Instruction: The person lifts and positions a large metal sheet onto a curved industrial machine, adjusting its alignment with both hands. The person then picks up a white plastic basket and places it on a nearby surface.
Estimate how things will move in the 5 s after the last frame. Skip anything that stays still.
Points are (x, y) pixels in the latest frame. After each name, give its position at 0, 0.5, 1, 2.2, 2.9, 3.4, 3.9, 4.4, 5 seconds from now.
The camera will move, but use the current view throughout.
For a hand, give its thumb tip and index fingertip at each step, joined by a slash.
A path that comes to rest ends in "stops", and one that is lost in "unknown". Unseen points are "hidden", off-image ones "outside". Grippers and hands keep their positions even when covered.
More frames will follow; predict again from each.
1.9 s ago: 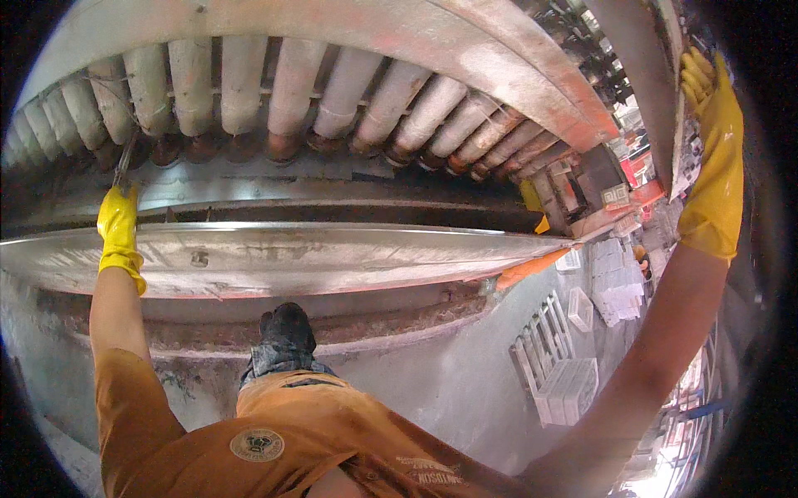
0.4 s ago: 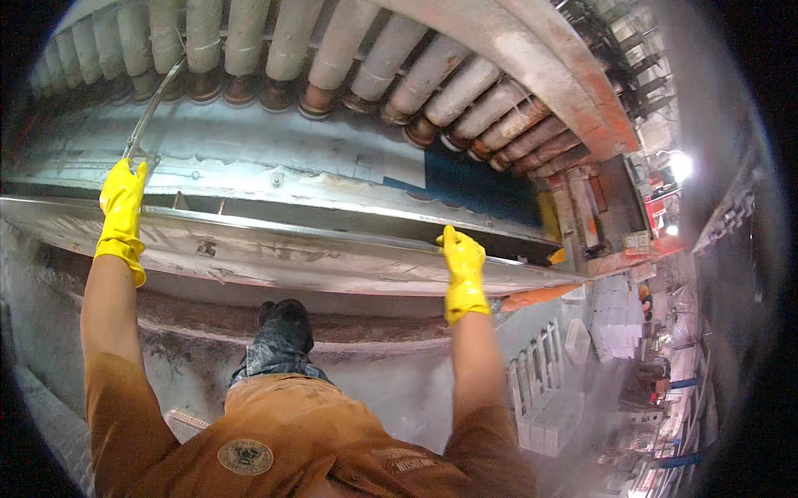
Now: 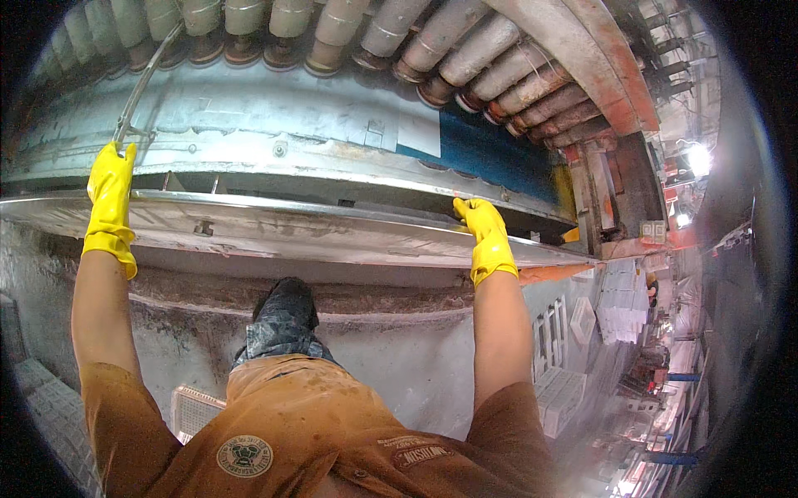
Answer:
long metal sheet: (299, 164) (292, 157) (260, 156) (257, 159) (245, 157) (210, 156) (178, 157) (157, 164) (168, 161)
left hand: (130, 144)/(115, 145) (134, 147)/(120, 147) (149, 145)/(137, 141) (152, 148)/(141, 141) (159, 148)/(147, 141) (150, 172)/(147, 143) (51, 160)/(46, 157) stops
right hand: (454, 199)/(459, 211) (461, 192)/(480, 190) (347, 163)/(374, 160) (348, 161)/(368, 168) (322, 161)/(339, 167) (265, 135)/(285, 148) (271, 142)/(303, 154) (275, 144)/(303, 156) (278, 149)/(307, 161)

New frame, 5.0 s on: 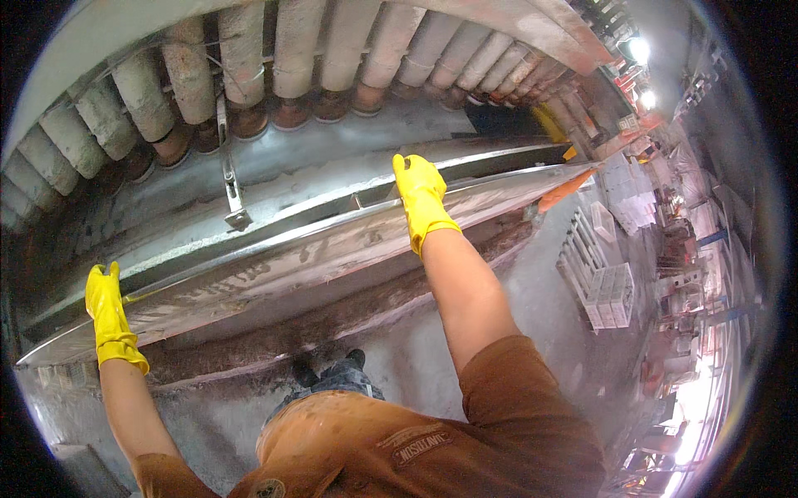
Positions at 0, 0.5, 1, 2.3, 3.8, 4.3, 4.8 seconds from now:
long metal sheet: (293, 202) (288, 195) (285, 194) (226, 236) (209, 230) (206, 229) (216, 225)
right hand: (396, 158)/(411, 162) (394, 157)/(409, 162) (394, 156)/(409, 161) (401, 151)/(414, 155) (402, 143)/(413, 152) (398, 145)/(408, 154) (408, 150)/(419, 153)

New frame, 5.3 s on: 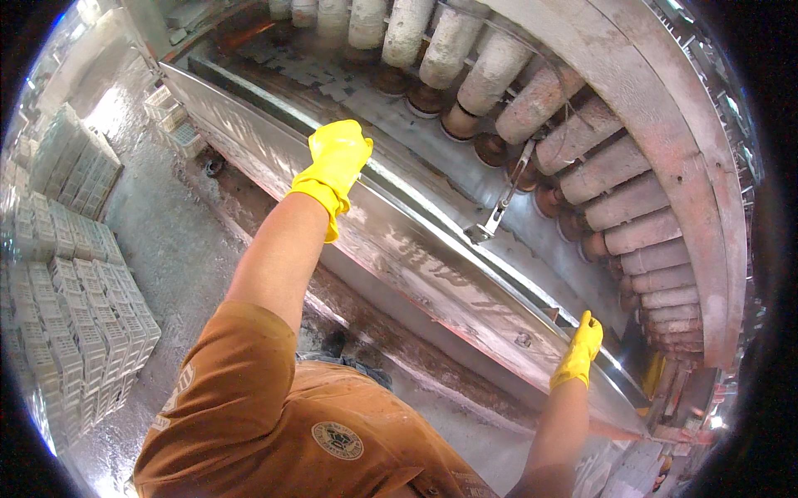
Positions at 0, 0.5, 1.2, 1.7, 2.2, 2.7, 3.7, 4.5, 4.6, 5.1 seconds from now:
long metal sheet: (455, 222) (454, 214) (464, 221) (467, 219) (495, 253) (515, 266) (560, 300) (578, 316) (582, 314) (610, 358)
left hand: (371, 142)/(351, 138) (373, 143)/(353, 139) (367, 140)/(348, 134) (368, 142)/(343, 126) (352, 137)/(332, 119) (350, 132)/(334, 118) (543, 284)/(534, 252) (528, 252)/(521, 226) (531, 242)/(519, 216) (595, 348)/(597, 332)
right hand: (587, 309)/(586, 318) (586, 311)/(586, 320) (585, 310)/(584, 319) (586, 310)/(587, 320) (584, 308)/(583, 317) (581, 306)/(578, 318) (572, 314)/(578, 312) outside outside/(432, 497) (603, 485)/(610, 479)

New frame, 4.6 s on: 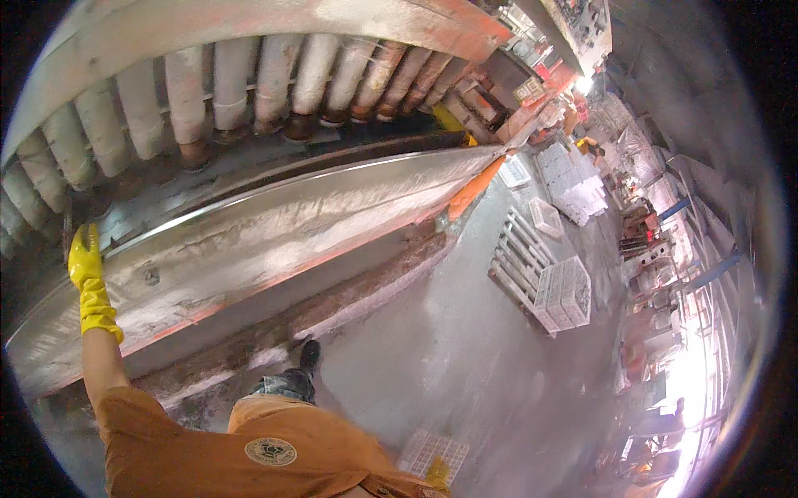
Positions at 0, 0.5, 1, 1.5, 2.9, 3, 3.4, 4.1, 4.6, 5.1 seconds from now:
long metal sheet: (224, 184) (278, 171) (269, 167) (259, 171) (319, 157) stops
left hand: (92, 227)/(82, 224) (233, 191)/(219, 182) (270, 184)/(252, 174) (263, 180)/(238, 175) (217, 189)/(195, 196) (217, 189)/(195, 195) (221, 184)/(200, 193) stops
right hand: (403, 420)/(401, 416) (491, 233)/(493, 219) outside (488, 43)/(467, 48) (425, 148)/(435, 141) stops

